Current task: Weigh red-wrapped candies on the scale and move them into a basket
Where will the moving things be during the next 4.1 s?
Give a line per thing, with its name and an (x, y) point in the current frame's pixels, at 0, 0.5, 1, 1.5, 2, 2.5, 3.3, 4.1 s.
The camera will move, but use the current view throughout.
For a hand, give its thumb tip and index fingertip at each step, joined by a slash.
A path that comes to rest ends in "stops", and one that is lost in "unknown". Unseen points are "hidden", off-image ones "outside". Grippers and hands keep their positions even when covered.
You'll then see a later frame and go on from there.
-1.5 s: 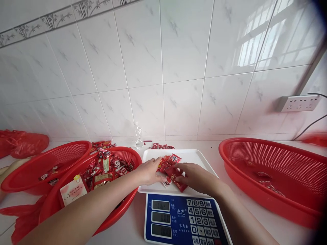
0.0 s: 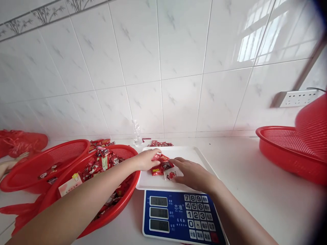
bunch of red-wrapped candies: (162, 166) (165, 164) (159, 167) (153, 163) (175, 138) hidden hidden (231, 174)
red and white wrapped candy: hidden hidden hidden hidden (174, 176) (174, 176) (220, 154) hidden
small red wrapped candy with white end: hidden hidden hidden hidden hidden hidden (121, 171) (123, 160)
left hand: (160, 163)/(163, 153) (162, 171)/(169, 158) (155, 163)/(149, 140) (132, 172)/(134, 156) (133, 177)/(137, 166) (133, 176)/(138, 168) (122, 176)/(126, 174) (122, 162)/(126, 161)
right hand: (176, 177)/(168, 162) (171, 168)/(166, 159) (154, 178)/(152, 156) (155, 169)/(153, 160) (172, 140)/(175, 137) (222, 152)/(228, 145) (216, 154)/(214, 150) (170, 178)/(168, 171)

